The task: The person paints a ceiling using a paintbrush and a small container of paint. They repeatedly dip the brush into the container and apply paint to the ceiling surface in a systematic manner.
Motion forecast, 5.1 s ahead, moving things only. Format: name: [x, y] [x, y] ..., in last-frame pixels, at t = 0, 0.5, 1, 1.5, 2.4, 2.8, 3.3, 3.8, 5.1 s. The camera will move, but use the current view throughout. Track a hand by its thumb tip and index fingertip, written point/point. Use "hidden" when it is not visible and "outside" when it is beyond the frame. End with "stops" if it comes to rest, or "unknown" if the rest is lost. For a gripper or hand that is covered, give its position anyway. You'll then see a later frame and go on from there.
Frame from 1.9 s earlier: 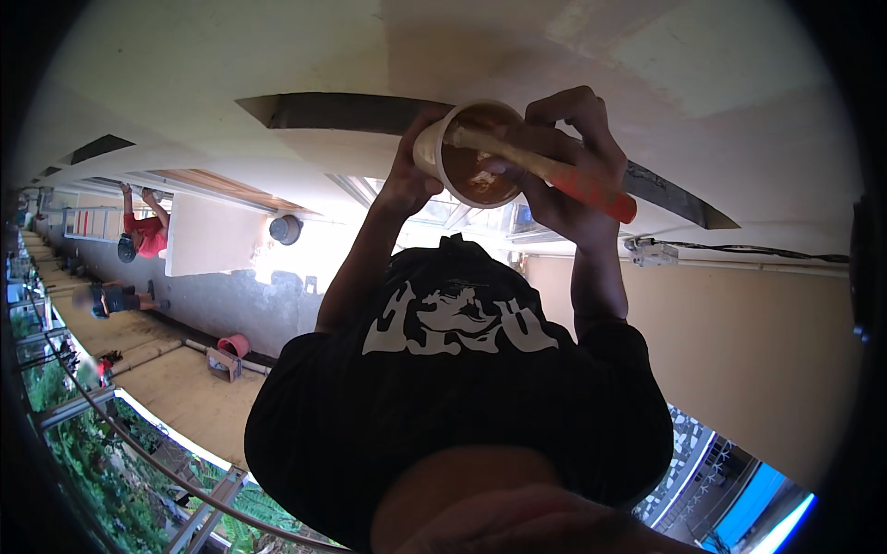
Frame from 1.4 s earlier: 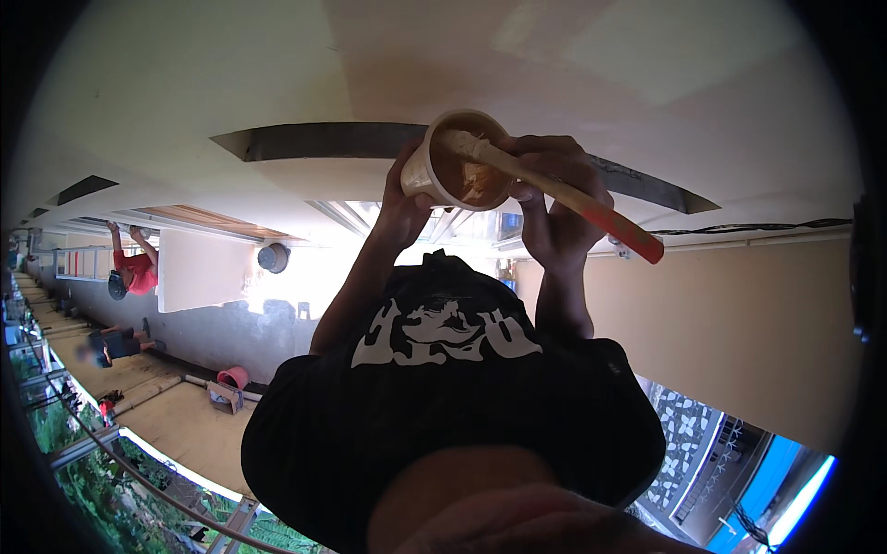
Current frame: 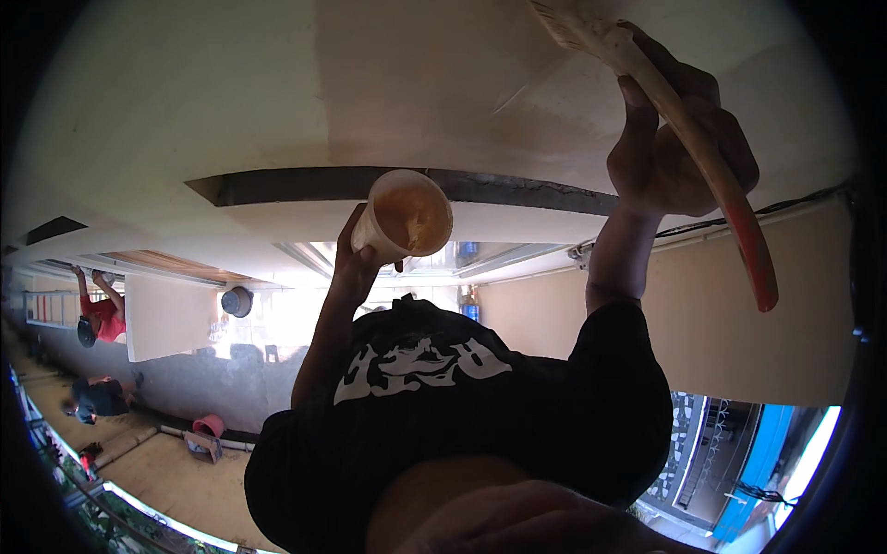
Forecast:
white plastic paint cup: [405, 217] [392, 219] [397, 225] [397, 226] [395, 226] [397, 222] [392, 223] [388, 224] [445, 233]
wooden paintbrush with red handle tip: [663, 97] [720, 64] [697, 94] [613, 159] hidden outside [394, 173] outside [503, 227]
left hand: [376, 247]/[386, 206] [362, 245]/[373, 207] [358, 248]/[380, 208] [361, 250]/[379, 209] [357, 250]/[379, 208] [357, 249]/[380, 202] [364, 248]/[384, 206] [352, 250]/[371, 208] [441, 263]/[446, 190]
right hand: [611, 68]/[670, 59] [639, 17]/[677, 3] [641, 83]/[679, 56] [575, 142]/[603, 122] unknown

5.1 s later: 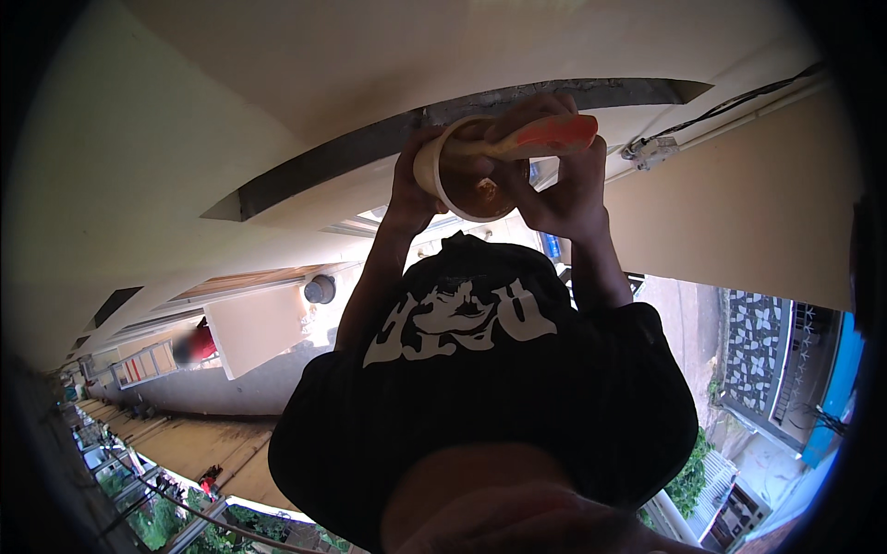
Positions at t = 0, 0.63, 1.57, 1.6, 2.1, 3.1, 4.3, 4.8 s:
white plastic paint cup: [463, 169] [463, 169] [469, 163] [470, 159] [459, 161] [373, 178] [371, 170] [358, 184]
wooden paintbrush with red handle tip: [507, 145] [507, 156] [555, 157] [556, 155] [543, 193] [567, 99] [507, 107] [456, 138]
left hand: [464, 203]/[452, 124] [456, 203]/[446, 127] [451, 194]/[433, 139] [452, 197]/[432, 138] [450, 190]/[429, 142] [361, 219]/[347, 180] [345, 209]/[350, 168] [352, 211]/[356, 171]
right hand: [506, 160]/[494, 137] [493, 169]/[497, 151] [524, 165]/[562, 140] [529, 162]/[569, 136] [505, 203]/[502, 170] [534, 92]/[559, 75] [465, 87]/[491, 59] [433, 118]/[452, 89]

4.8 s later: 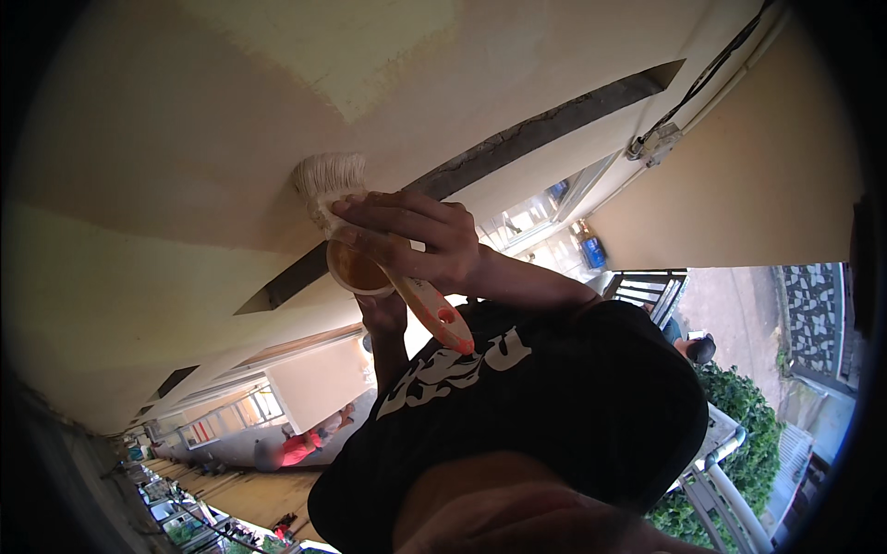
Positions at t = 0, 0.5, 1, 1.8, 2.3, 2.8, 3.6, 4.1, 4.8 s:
white plastic paint cup: [360, 267] [367, 256] [376, 253] [382, 255] [398, 259] [406, 254] [403, 243] [397, 233] [401, 242]
wooden paintbrush with red handle tip: [381, 256] [424, 226] [443, 172] [456, 170] [443, 171] [491, 33] [501, 182] [417, 257] [398, 238]
left hand: [357, 294]/[359, 253] [353, 296]/[353, 255] [359, 294]/[358, 251] [360, 297]/[366, 257] [381, 295]/[377, 258] [384, 289]/[384, 249] [377, 287]/[382, 237] [379, 285]/[380, 216] [410, 280]/[375, 215]
right hand: [363, 239]/[361, 220] [397, 196]/[392, 183] [412, 138]/[411, 136] [422, 165]/[397, 156] [407, 166]/[377, 159] outside [470, 188]/[471, 159] [403, 273]/[387, 251] [393, 254]/[385, 239]

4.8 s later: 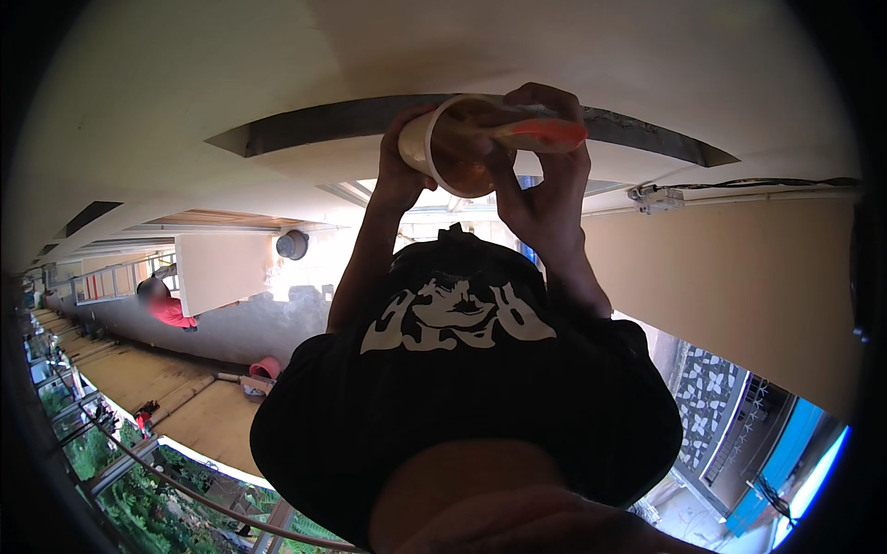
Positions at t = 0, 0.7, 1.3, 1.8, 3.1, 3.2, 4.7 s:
white plastic paint cup: [450, 145] [475, 135] [497, 142] [563, 106] [159, 99] [148, 109] [165, 49]
wooden paintbrush with red handle tip: [506, 134] [535, 144] [599, 166] [685, 168] [786, 58] hidden hidden
left hand: [444, 186]/[432, 105] [457, 164]/[456, 108] [486, 170]/[466, 118] [555, 138]/[530, 83] [158, 158]/[178, 61] [151, 163]/[166, 67] [154, 95]/[179, 35]
right hand: [486, 147]/[492, 127] [513, 141]/[528, 126] [620, 186]/[626, 171] [691, 194]/[686, 157] [816, 121]/[812, 109] unknown

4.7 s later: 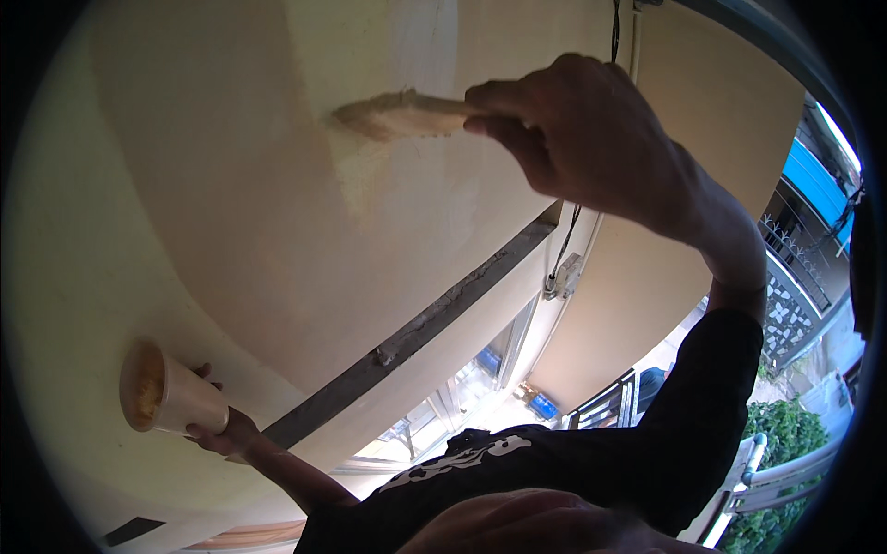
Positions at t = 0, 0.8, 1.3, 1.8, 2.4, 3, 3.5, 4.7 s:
white plastic paint cup: [170, 392] [170, 397] [166, 417] [186, 373] [293, 392] [414, 359] [415, 363] [428, 361]
wooden paintbrush with red handle tip: [457, 111] hidden hidden hidden [488, 226] [445, 325] [432, 348] [479, 319]
left hand: [183, 424]/[171, 381] [186, 430]/[180, 378] [183, 448]/[168, 400] [200, 411]/[186, 358] [315, 450]/[291, 371] [435, 390]/[380, 342] [434, 390]/[385, 343] [446, 384]/[406, 355]
right hand: [501, 120]/[482, 85] outside outside outside [515, 253]/[499, 217] [445, 329]/[437, 267] [432, 353]/[429, 324] [463, 346]/[460, 319]

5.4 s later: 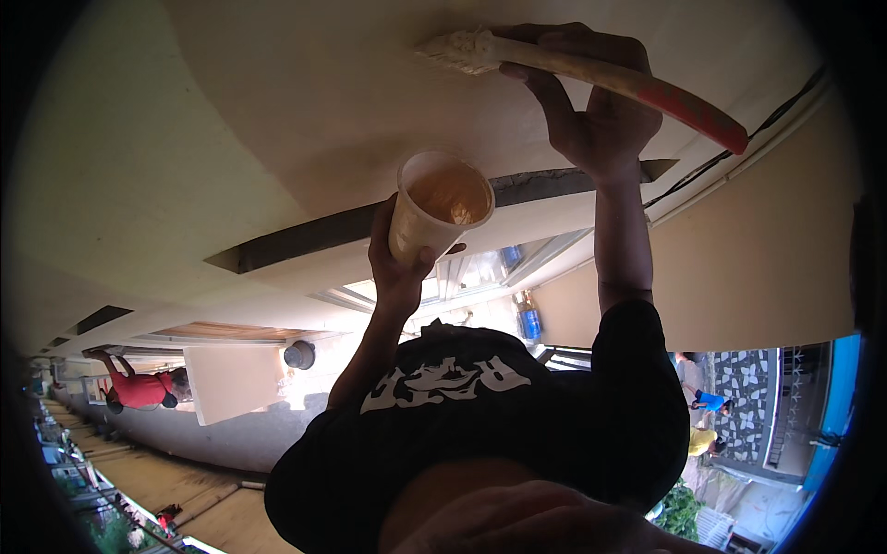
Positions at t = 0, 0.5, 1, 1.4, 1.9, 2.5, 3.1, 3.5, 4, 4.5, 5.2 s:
white plastic paint cup: [439, 205] [283, 262] [209, 239] [210, 227] [215, 229] [222, 208] [209, 212] [199, 213] [195, 219] [196, 218] [200, 208]
wooden paintbrush with red handle tip: [571, 66] outside hidden [523, 119] hidden hidden hidden hidden hidden [502, 118] outside
left hand: [431, 247]/[402, 192] [315, 300]/[254, 270] [247, 277]/[206, 246] [233, 262]/[206, 220] [229, 252]/[204, 223] [228, 243]/[210, 223] [212, 247]/[197, 217] [207, 248]/[194, 211] [209, 248]/[191, 203] [214, 253]/[188, 200] [221, 253]/[186, 200]
right hand: [528, 65]/[569, 26] outside unknown

